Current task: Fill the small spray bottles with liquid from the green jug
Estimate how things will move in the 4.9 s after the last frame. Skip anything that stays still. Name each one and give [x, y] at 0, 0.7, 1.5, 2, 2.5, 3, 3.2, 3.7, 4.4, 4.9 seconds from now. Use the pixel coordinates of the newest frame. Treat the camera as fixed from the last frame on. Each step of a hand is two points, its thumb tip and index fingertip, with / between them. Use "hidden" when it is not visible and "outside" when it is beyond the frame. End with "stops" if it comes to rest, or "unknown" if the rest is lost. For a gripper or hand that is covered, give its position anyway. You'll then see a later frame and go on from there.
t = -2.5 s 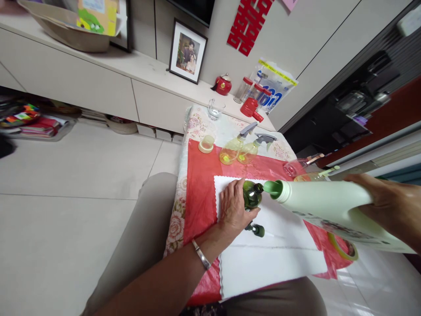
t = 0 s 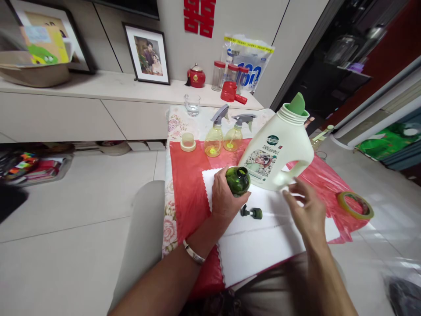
dark green round bottle: [237, 181] [243, 185] [246, 188] stops
dark pump head with tube: [253, 212] [289, 201] [267, 165] [258, 174] [259, 175] [257, 174] stops
left hand: [246, 192]/[228, 167] [250, 198]/[234, 170] [254, 203]/[240, 172] [250, 199]/[241, 171] [250, 184]/[250, 173] [247, 182]/[249, 173] stops
right hand: [285, 189]/[292, 177] [281, 213]/[283, 198] [260, 174]/[264, 161] [250, 184]/[252, 174] [253, 186]/[255, 172] stops

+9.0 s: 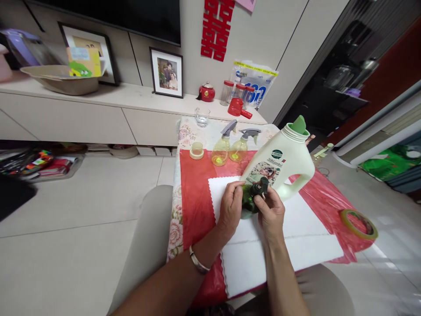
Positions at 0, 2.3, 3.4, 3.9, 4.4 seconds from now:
dark green round bottle: [249, 201] [320, 183] [320, 183] [320, 183] hidden
dark pump head with tube: [261, 187] [340, 168] [340, 168] hidden hidden
yellow spray bottle with grey trigger: [239, 147] [239, 147] [237, 149] [247, 104] [274, 201]
left hand: [239, 186]/[245, 183] [244, 195]/[245, 191] [242, 200]/[248, 193] [242, 201]/[247, 191] [234, 189]/[239, 186]
right hand: [255, 197]/[259, 184] [330, 182]/[346, 182] [241, 133]/[247, 128] [265, 85]/[272, 89] [295, 182]/[294, 172]

